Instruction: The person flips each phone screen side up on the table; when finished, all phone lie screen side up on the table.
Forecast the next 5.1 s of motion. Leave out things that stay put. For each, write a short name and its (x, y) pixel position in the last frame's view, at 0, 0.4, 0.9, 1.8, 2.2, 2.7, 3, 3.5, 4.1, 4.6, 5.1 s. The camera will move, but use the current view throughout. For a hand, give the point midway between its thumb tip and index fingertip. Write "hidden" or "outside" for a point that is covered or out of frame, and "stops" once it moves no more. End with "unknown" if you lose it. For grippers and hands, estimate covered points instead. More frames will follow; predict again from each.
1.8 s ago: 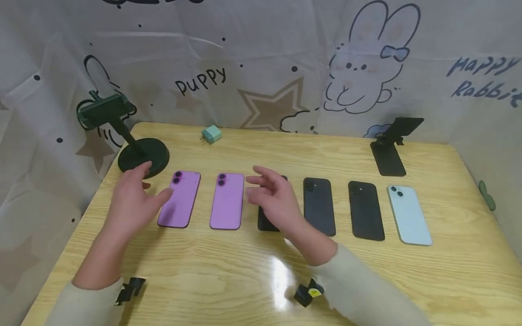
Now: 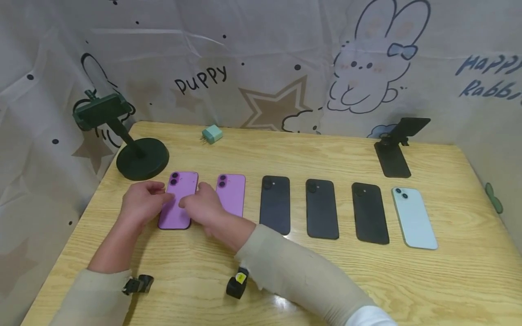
purple phone: (179, 200) (178, 199) (174, 198) (172, 194) (173, 191) (174, 190) (171, 192) (177, 196) (178, 200) (180, 202) (181, 203)
right hand: (192, 193) (191, 195) (195, 195) (180, 186) (178, 180) (177, 176) (183, 182) (193, 187) (195, 195) stops

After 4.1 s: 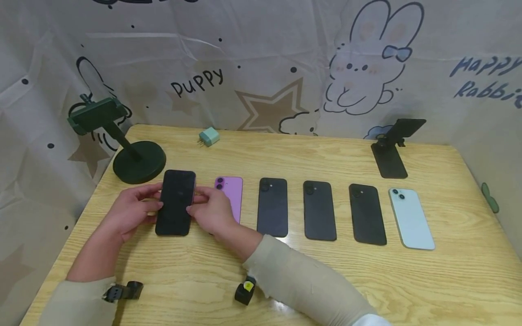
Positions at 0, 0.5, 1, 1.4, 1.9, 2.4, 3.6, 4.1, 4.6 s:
left hand: (166, 191) (169, 195) (169, 197) (165, 195) (166, 195) (177, 188) (214, 196) (218, 197) (218, 191)
right hand: (192, 197) (191, 202) (192, 201) (190, 202) (191, 200) (209, 200) (241, 195) stops

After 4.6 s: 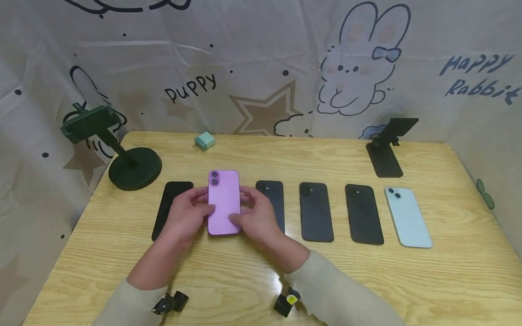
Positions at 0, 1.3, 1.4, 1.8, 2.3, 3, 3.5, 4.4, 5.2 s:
left hand: (214, 195) (218, 193) (217, 193) (212, 192) (209, 196) (208, 198) (205, 199) (202, 196) (250, 197)
right hand: (234, 201) (221, 197) (222, 198) (233, 194) (236, 195) (234, 199) (238, 198) (241, 197) (284, 200)

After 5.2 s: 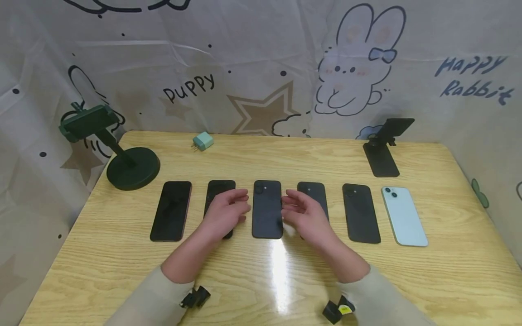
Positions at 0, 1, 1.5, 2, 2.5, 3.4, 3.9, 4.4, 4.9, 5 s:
black phone: (268, 209) (266, 207) (266, 202) (267, 197) (272, 200) (267, 205) stops
left hand: (249, 196) (252, 200) (256, 197) (263, 192) (268, 200) (254, 196) (253, 199) (253, 200) (266, 197) (274, 199)
right hand: (282, 200) (283, 197) (277, 197) (272, 189) (275, 187) (281, 195) (283, 198) (284, 199) (297, 201) (305, 201)

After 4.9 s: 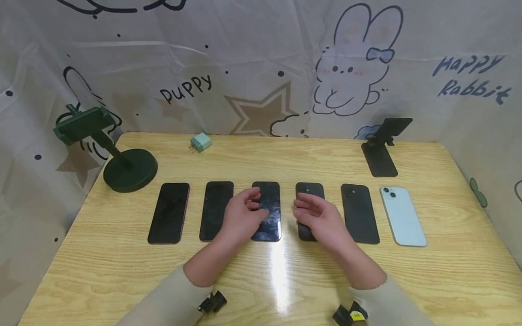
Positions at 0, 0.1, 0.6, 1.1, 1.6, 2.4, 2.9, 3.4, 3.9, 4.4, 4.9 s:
black phone: (312, 211) (312, 211) (312, 211) (316, 208) (318, 206) (322, 206) (319, 209) (321, 208) (319, 210) stops
left hand: (264, 198) (272, 200) (301, 204) (297, 201) (303, 202) (320, 200) (310, 198) (305, 201) (303, 206) stops
right hand: (295, 202) (304, 202) (326, 201) (326, 202) (328, 203) (322, 197) (328, 200) (334, 199) (330, 200) (332, 205) (331, 206)

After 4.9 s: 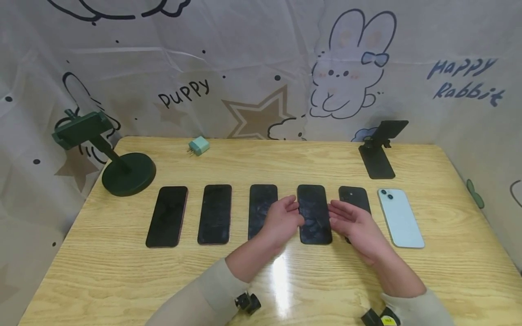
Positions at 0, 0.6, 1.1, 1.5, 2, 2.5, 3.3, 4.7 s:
black phone: (358, 213) (358, 213) (358, 213) (361, 215) (365, 211) (371, 209) (368, 211) (358, 216)
left hand: (297, 206) (312, 205) (350, 208) (347, 207) (350, 207) (364, 204) (350, 204) (344, 207)
right hand: (329, 208) (345, 204) (370, 205) (370, 207) (372, 210) (367, 204) (377, 209) (371, 208)

